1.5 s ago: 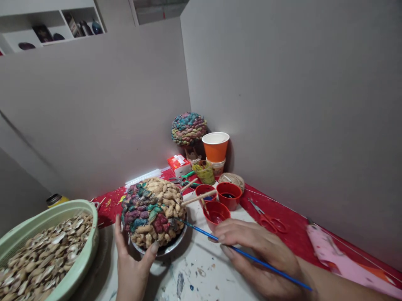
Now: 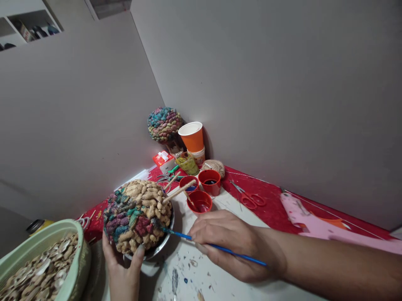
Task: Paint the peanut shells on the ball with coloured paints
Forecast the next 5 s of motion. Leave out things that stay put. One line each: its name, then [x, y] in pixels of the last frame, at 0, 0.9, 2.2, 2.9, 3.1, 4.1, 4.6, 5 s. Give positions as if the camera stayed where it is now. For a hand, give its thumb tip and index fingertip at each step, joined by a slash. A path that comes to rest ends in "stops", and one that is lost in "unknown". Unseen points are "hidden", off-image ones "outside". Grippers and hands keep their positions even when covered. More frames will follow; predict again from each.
blue paintbrush: [212, 245] [243, 224] [216, 166] [231, 150] [232, 151] [189, 211] [192, 210] [193, 210]
left hand: [138, 238]/[105, 228] [138, 238]/[107, 228] [139, 238]/[108, 226] [138, 238]/[109, 225] [138, 238]/[109, 225] [140, 238]/[113, 224] [140, 238]/[115, 223] [140, 239]/[119, 224]
right hand: [204, 246]/[193, 254] [217, 222]/[212, 225] [210, 166]/[209, 172] [220, 146]/[225, 153] [220, 145]/[227, 150] [182, 210]/[185, 213] [184, 210]/[188, 214] [185, 211]/[189, 213]

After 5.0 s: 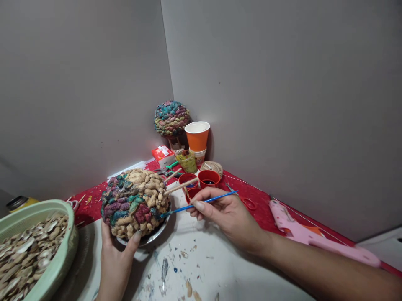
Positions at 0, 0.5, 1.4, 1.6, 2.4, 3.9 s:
blue paintbrush: [199, 204] [195, 208] [195, 207] [202, 202] [201, 213] [200, 218]
right hand: [192, 203]/[193, 206] [185, 208]/[185, 212] [185, 208]/[186, 214] [189, 203]/[189, 210] [191, 214]/[188, 220] [191, 220]/[185, 222]

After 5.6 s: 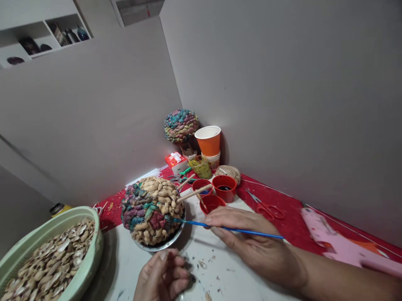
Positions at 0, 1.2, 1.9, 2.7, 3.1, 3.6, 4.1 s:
blue paintbrush: [226, 229] [278, 227] [259, 217] [215, 211] [224, 209] [224, 209] [226, 198]
peanut shell ball with stick legs: [153, 211] [146, 209] [139, 214] [141, 208] [143, 206] [143, 207] [137, 209]
shallow metal bowl: [159, 242] [152, 240] [147, 245] [146, 239] [147, 237] [146, 238] [142, 241]
red cup of magenta paint with stirrer: [212, 206] [212, 206] [212, 206] [207, 231] [203, 224] [209, 222] [213, 216]
right hand: [213, 227]/[206, 228] [249, 218]/[236, 216] [234, 211]/[222, 208] [204, 214]/[198, 211] [204, 212]/[203, 211] [214, 209]/[205, 208] [218, 202]/[209, 202]

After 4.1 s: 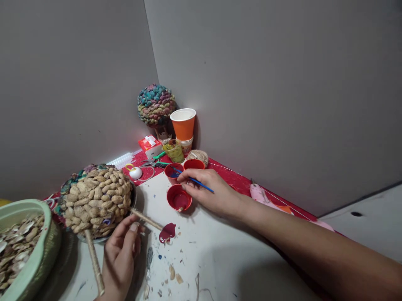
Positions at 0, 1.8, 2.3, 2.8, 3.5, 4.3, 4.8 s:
blue paintbrush: [193, 181] [191, 207] [188, 207] [188, 215] [197, 215] [190, 211] [184, 247]
red cup of magenta paint with stirrer: [180, 198] hidden hidden hidden [141, 265] [140, 265] [147, 274]
right hand: [186, 185]/[177, 185] [184, 200]/[189, 208] [179, 202]/[190, 207] [181, 206]/[191, 215] [186, 217]/[193, 219] [184, 209]/[191, 210] [177, 256]/[175, 261]

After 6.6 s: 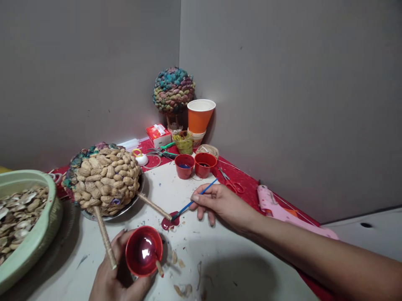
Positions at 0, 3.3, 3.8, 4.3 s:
red cup of magenta paint with stirrer: [144, 252] hidden hidden [168, 275]
white tissue: hidden [152, 129] [145, 119] [160, 90]
right hand: [188, 197]/[194, 199] [154, 136]/[155, 132] [149, 125]/[150, 120] [157, 91]/[160, 79]

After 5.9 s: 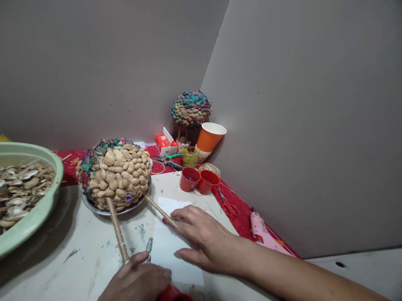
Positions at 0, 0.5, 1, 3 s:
white tissue: [173, 242] [172, 223] [171, 224] [164, 237]
right hand: [178, 255]/[168, 227] [185, 211]/[181, 216] [183, 250]/[174, 249] [177, 228]/[169, 233]

